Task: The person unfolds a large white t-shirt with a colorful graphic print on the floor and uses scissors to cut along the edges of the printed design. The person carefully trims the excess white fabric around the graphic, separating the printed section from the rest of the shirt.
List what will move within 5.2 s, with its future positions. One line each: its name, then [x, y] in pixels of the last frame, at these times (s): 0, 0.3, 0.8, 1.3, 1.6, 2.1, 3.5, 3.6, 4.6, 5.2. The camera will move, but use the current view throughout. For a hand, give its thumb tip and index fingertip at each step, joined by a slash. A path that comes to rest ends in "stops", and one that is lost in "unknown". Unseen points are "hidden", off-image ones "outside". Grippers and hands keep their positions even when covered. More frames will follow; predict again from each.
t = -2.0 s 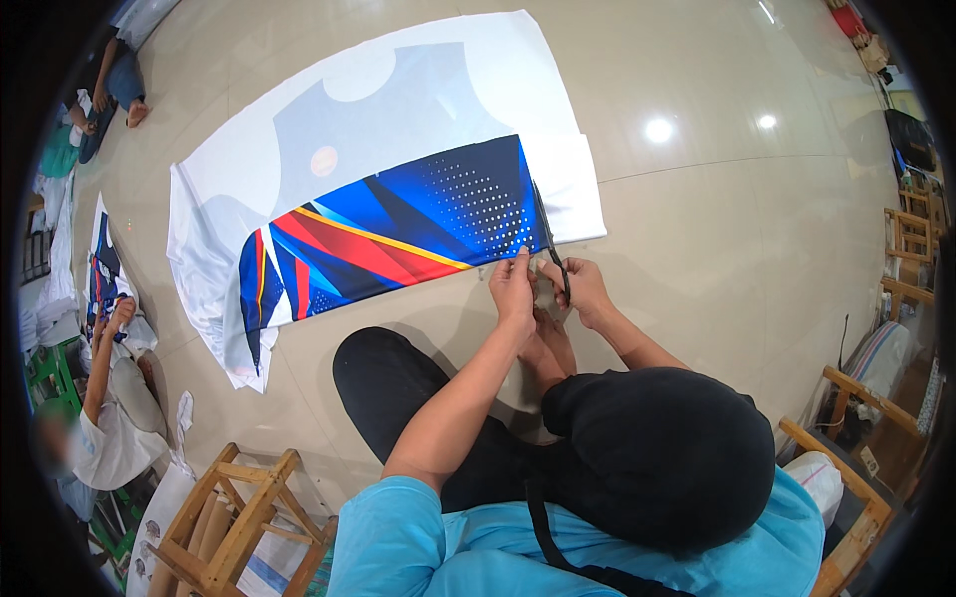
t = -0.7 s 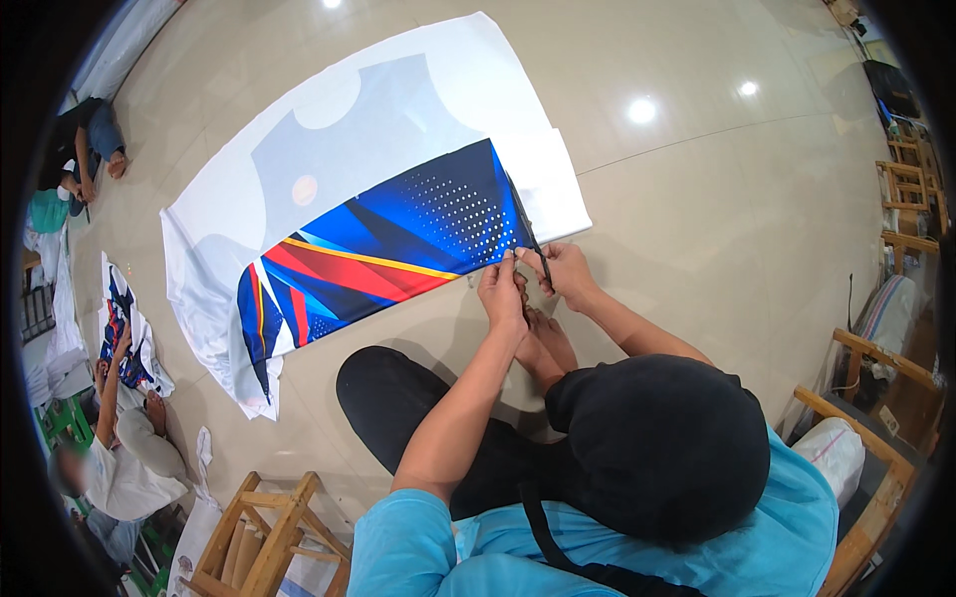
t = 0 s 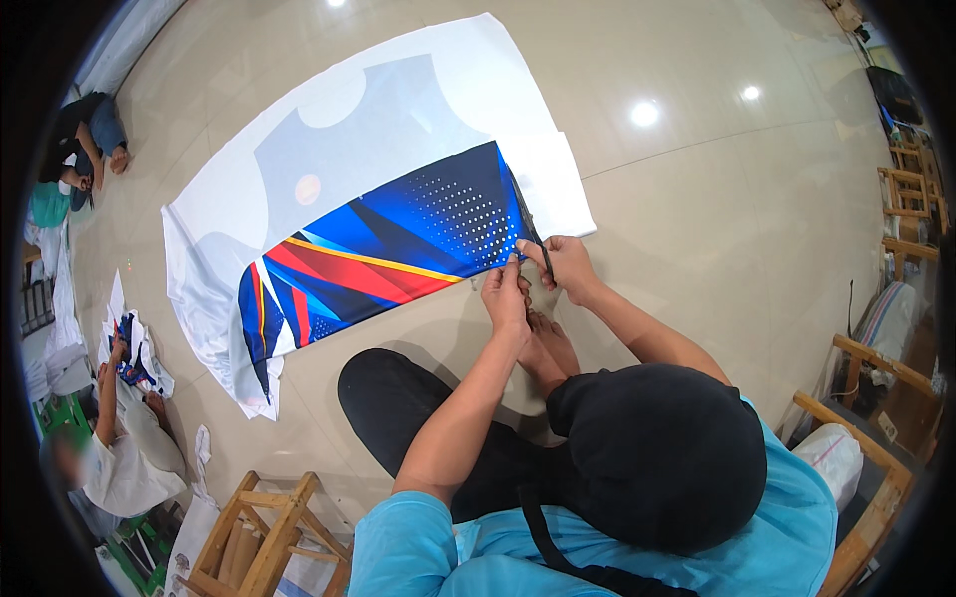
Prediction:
black scissors: [533, 234] [532, 233] [532, 229] [531, 224] [530, 223] [525, 208] [524, 205] [524, 205] [531, 188] [551, 164]
white shirt fabric with colorful print: [369, 201] [370, 201] [369, 201] [369, 201] [368, 201] [368, 203] [370, 205] [370, 205] [345, 209] [329, 211]
left hand: [511, 256]/[518, 265] [511, 256]/[519, 264] [511, 256]/[520, 265] [511, 256]/[521, 264] [511, 256]/[520, 264] [513, 257]/[521, 265] [514, 262]/[523, 270] [514, 261]/[523, 270] [479, 254]/[462, 249] [462, 248]/[427, 234]
right hand: [521, 243]/[542, 261] [520, 241]/[539, 260] [518, 236]/[539, 254] [516, 230]/[535, 248] [516, 230]/[536, 247] [512, 218]/[534, 234] [510, 216]/[530, 232] [510, 216]/[530, 232] [525, 202]/[551, 223] [561, 189]/[590, 195]

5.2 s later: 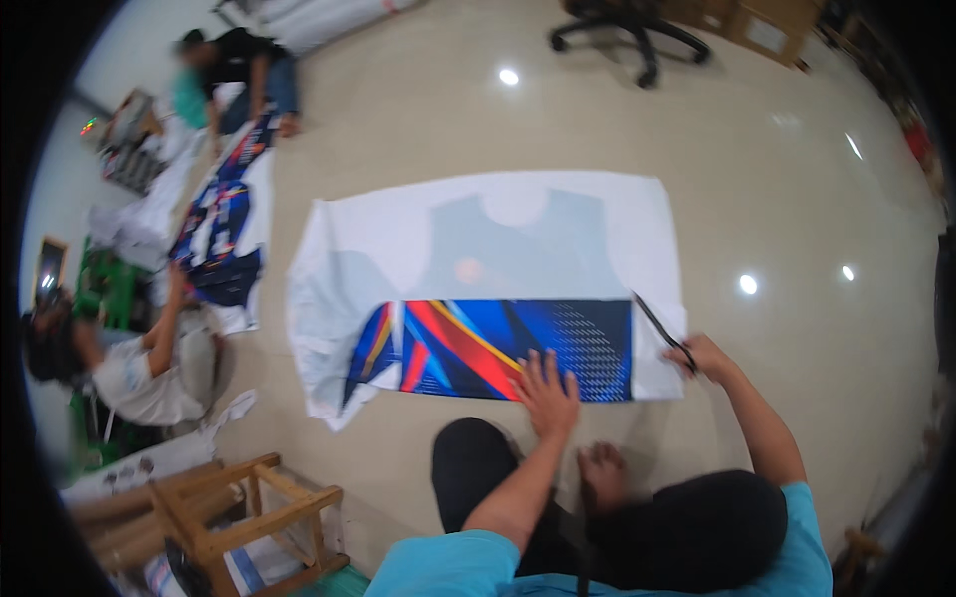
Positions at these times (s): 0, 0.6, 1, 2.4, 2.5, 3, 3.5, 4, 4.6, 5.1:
black scissors: [663, 331] [662, 325] [662, 321] [655, 316] [655, 316] [654, 321] [646, 316] [642, 318] [636, 319] [629, 311]
white shirt fabric with colorful print: [478, 296] [506, 297] hidden hidden hidden hidden hidden hidden hidden hidden
right hand: [663, 355]/[682, 366] [665, 348]/[684, 351] [668, 347]/[686, 347] [659, 339]/[680, 342] [659, 340]/[680, 342] [656, 344]/[674, 348] [644, 335]/[663, 343] [637, 336]/[656, 345] [629, 337]/[647, 348] [621, 329]/[639, 340]

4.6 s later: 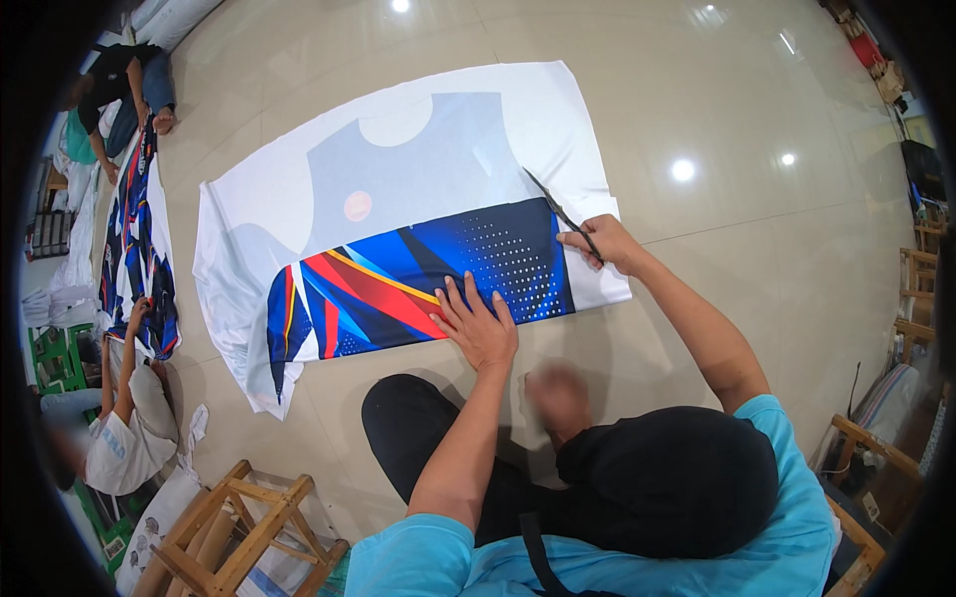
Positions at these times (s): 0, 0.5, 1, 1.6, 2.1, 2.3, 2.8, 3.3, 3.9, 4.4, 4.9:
black scissors: [563, 216] [553, 210] [548, 214] [540, 202] [537, 203] [533, 197] [529, 191] [526, 181] [521, 177] stops
right hand: [559, 239]/[583, 247] [548, 231]/[573, 240] [540, 232]/[562, 246] [529, 218]/[549, 234] [523, 218]/[543, 233] [518, 216]/[537, 232] [514, 209]/[531, 223] [511, 198]/[528, 217] [508, 193]/[524, 209] [504, 187]/[518, 204] [501, 190]/[516, 205]

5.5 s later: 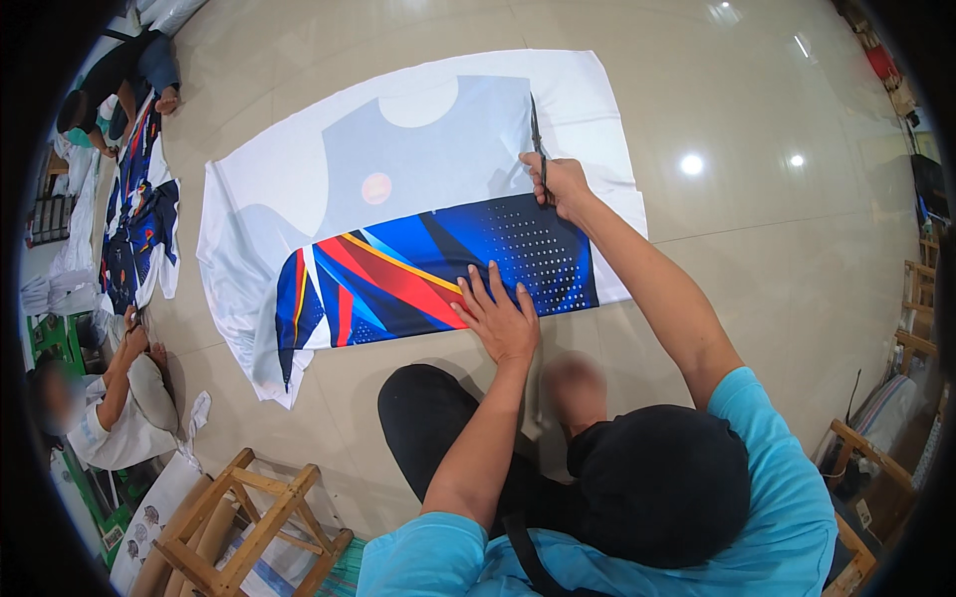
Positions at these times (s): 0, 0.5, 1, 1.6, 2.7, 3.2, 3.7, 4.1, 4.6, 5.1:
black scissors: [538, 143] [540, 142] [533, 126] [534, 120] [534, 100] [533, 83] [531, 75] [584, 104] hidden hidden
white shirt fabric with colorful print: [420, 213] [423, 211] hidden hidden hidden hidden [418, 210] [402, 213] [371, 207] [343, 219]
white fabric offcut strip: [605, 167] [605, 167] [605, 167] [605, 167] [605, 167] [605, 167] [605, 167] [635, 170] [712, 369] hidden
right hand: [520, 158]/[531, 173] [520, 154]/[532, 170] [516, 139]/[525, 156] [515, 130]/[527, 146] [517, 112]/[529, 125] [515, 95]/[532, 104] [512, 81]/[526, 94] [585, 138]/[609, 140] [619, 358]/[633, 350] [560, 351]/[559, 336]

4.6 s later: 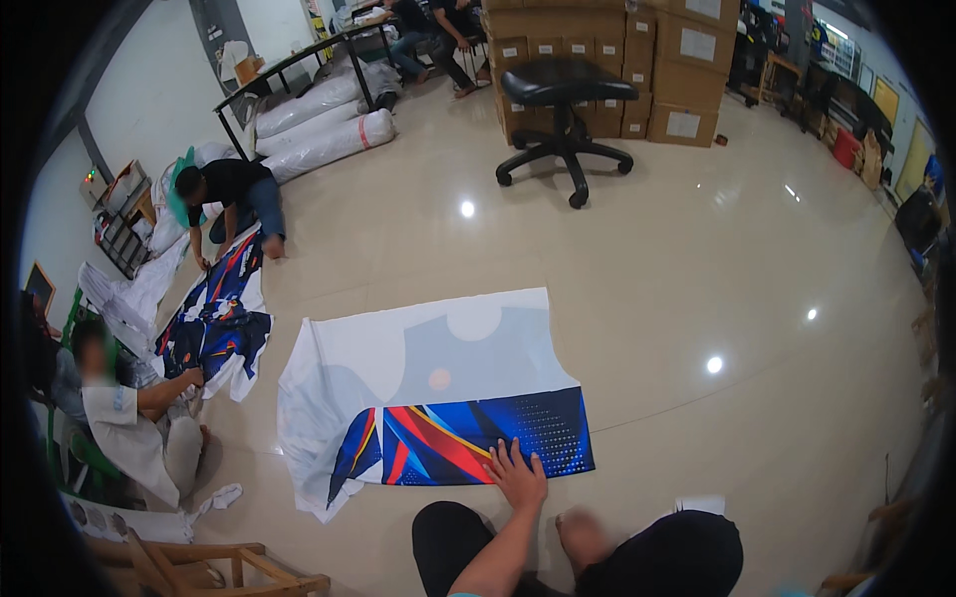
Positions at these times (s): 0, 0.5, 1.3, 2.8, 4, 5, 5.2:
black scissors: hidden hidden [599, 418] [751, 410] [687, 302] [701, 396] [705, 395]
white shirt fabric with colorful print: [430, 396] [407, 401] [420, 404] [557, 420] [550, 433] [549, 415] [551, 415]
left hand: [535, 456]/[514, 440] [506, 431]/[500, 429] [445, 453]/[427, 475] [490, 503]/[472, 491] unknown
right hand: [622, 522]/[634, 514] [567, 517]/[568, 507] [595, 444]/[614, 439] [751, 433]/[758, 427] [680, 323]/[701, 315] [689, 417]/[713, 413] [690, 415]/[714, 413]

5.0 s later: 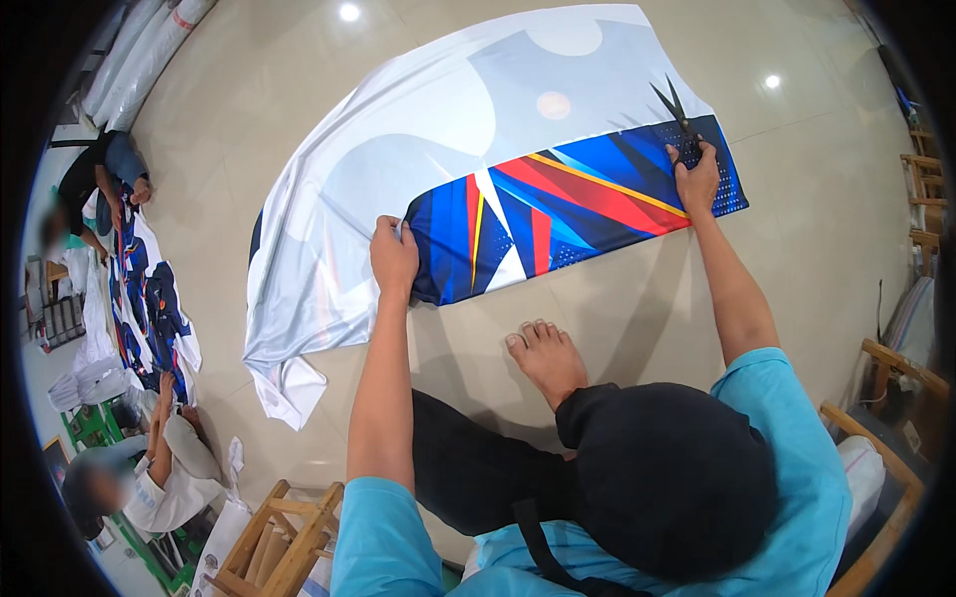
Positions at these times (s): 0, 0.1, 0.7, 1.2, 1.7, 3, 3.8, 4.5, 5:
black scissors: [683, 121] [687, 119] [573, 316] [560, 322] [561, 326] [543, 315] stops
left hand: [404, 221]/[395, 221] [402, 224]/[391, 218] [498, 246]/[471, 212] [486, 258]/[473, 243] [484, 277]/[490, 279] [517, 268]/[522, 278] stops
right hand: [671, 147]/[702, 143] [673, 145]/[704, 144] [573, 336]/[585, 349] [558, 338]/[570, 356] [551, 343]/[562, 361] [533, 327]/[549, 343] stops

